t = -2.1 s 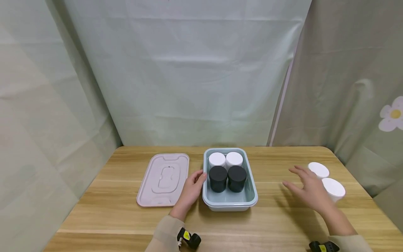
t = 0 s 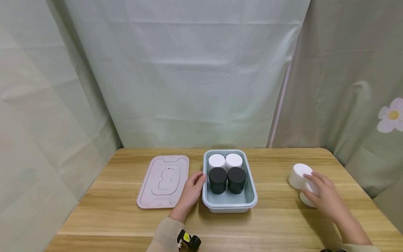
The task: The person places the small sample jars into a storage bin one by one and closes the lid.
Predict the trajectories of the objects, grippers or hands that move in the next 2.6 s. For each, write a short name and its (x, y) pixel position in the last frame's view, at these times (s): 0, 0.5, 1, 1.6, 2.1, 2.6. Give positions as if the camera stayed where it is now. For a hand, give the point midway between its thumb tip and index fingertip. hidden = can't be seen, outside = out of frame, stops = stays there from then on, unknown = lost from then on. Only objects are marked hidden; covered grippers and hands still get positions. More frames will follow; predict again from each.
white sample jar: (310, 194) (305, 193) (303, 190) (288, 181) (267, 175) (243, 177)
right hand: (297, 184) (294, 184) (292, 181) (276, 176) (258, 171) (233, 175)

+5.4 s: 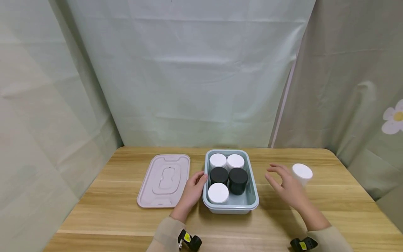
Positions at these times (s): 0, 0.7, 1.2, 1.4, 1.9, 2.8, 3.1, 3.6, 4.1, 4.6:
white sample jar: (301, 175) (297, 175) (297, 175) (297, 175) (291, 175) (268, 175) (264, 174) (261, 172) (242, 181) (241, 191)
right hand: (261, 174) (283, 172) (288, 172) (289, 172) (284, 169) (258, 172) (255, 172) (252, 172) (233, 184) (231, 194)

